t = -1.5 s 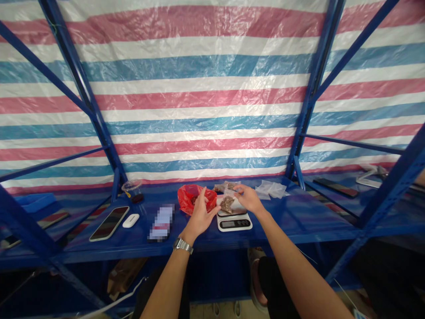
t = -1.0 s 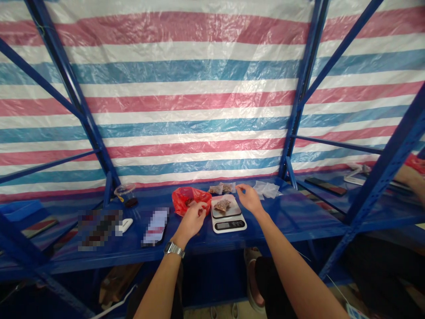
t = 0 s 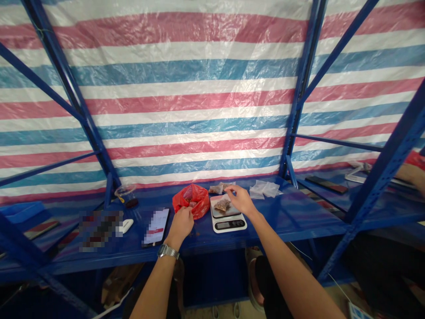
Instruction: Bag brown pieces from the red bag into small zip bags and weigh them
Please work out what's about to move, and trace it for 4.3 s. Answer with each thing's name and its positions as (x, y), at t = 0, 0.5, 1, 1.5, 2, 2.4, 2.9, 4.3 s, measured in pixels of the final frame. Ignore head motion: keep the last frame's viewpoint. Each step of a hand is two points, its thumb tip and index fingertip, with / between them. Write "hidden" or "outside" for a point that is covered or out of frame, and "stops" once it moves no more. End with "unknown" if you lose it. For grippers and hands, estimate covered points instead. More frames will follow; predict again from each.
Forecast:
small zip bag of brown pieces: (222, 205) (223, 205) (223, 205) (217, 198) (196, 200) (192, 201) (194, 201) (225, 206)
left hand: (190, 211)/(194, 213) (194, 205)/(200, 204) (202, 206)/(210, 208) (203, 201)/(204, 195) (197, 199)/(199, 196) (195, 200)/(196, 196) (196, 200)/(198, 196) (204, 199)/(205, 192)
right hand: (229, 192)/(223, 192) (237, 195)/(233, 194) (235, 195)/(234, 197) (221, 189)/(219, 191) (195, 192)/(193, 193) (191, 194)/(188, 198) (192, 194)/(188, 198) (229, 192)/(227, 192)

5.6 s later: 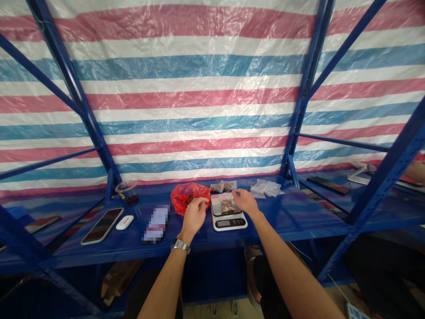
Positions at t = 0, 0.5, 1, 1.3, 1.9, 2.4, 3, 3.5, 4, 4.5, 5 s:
small zip bag of brown pieces: (226, 205) (224, 205) (186, 197) (174, 205) (181, 210) (182, 208) (187, 206) (185, 207) (201, 200) (224, 203) (224, 203)
left hand: (203, 202)/(209, 201) (206, 201)/(212, 199) (192, 199)/(192, 196) (178, 207)/(178, 206) (185, 214)/(184, 212) (185, 213)/(186, 212) (193, 204)/(191, 206) (190, 206)/(186, 207) unknown
right hand: (233, 192)/(233, 195) (227, 192)/(226, 196) (192, 193)/(189, 195) (193, 203)/(191, 201) (190, 207)/(191, 203) (190, 200)/(191, 200) (190, 201)/(190, 195) (192, 196)/(192, 196) (208, 191)/(205, 191) (237, 188)/(234, 189) (198, 213)/(195, 214)

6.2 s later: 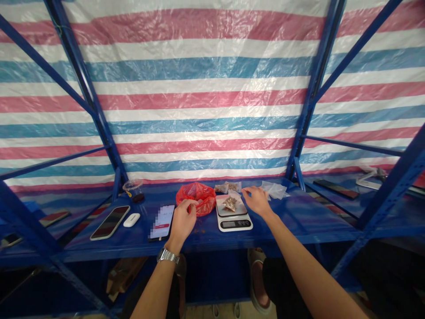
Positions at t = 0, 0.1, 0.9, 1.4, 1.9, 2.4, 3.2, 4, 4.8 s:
small zip bag of brown pieces: (230, 204) (230, 204) (222, 203) (215, 202) (218, 202) (220, 203) hidden (226, 188) (226, 188)
small clear zip bag: hidden hidden hidden hidden hidden hidden hidden (268, 194) (198, 200)
left hand: (193, 205)/(200, 205) (198, 205)/(205, 206) (218, 195)/(220, 196) (213, 197)/(214, 196) (216, 195)/(218, 195) (216, 197)/(217, 199) (193, 192)/(198, 192) (194, 197)/(199, 198) (200, 202)/(198, 187)
right hand: (243, 191)/(241, 191) (241, 192)/(239, 191) (224, 195)/(225, 190) (216, 193)/(217, 185) (219, 195)/(217, 184) (219, 198)/(216, 186) unknown

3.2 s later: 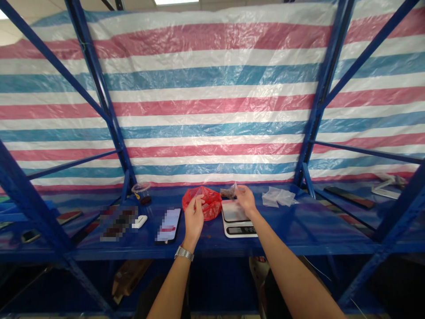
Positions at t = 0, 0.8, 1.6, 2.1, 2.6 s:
small clear zip bag: hidden (275, 200) (204, 204) (186, 202) (197, 221)
left hand: (199, 196)/(204, 195) (200, 200)/(205, 201) (206, 206)/(204, 191) (190, 197)/(187, 193) (203, 216)/(201, 222)

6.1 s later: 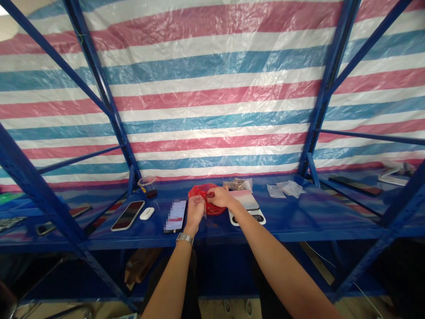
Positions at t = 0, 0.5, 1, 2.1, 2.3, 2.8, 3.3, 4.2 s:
small clear scoop cup: (211, 194) (214, 190) (207, 191) (213, 197) (213, 195) (209, 191) (206, 189) (214, 204)
right hand: (207, 198)/(207, 198) (216, 189)/(214, 188) (210, 194)/(207, 187) (209, 201)/(210, 200) (209, 197)/(210, 198) (211, 191)/(210, 189) (209, 193)/(207, 187) (216, 210)/(210, 208)

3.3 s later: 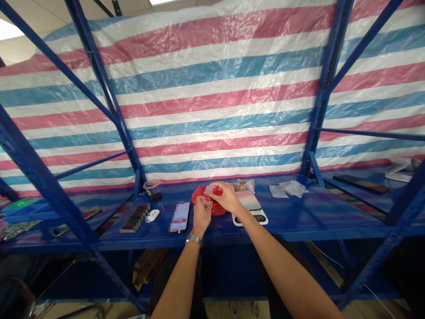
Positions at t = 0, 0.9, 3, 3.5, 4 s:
small clear zip bag: (207, 204) (207, 197) (191, 199) (194, 202) (197, 199)
small clear scoop cup: (209, 191) (217, 205) (210, 197) (210, 200) (210, 191)
left hand: (210, 202)/(207, 200) (208, 199)/(204, 194) (195, 201)/(193, 198) (199, 201)/(194, 201) (201, 198)/(199, 197)
right hand: (211, 194)/(210, 188) (219, 211)/(213, 209) (210, 201)/(209, 199) (213, 204)/(206, 201) (213, 195)/(210, 191)

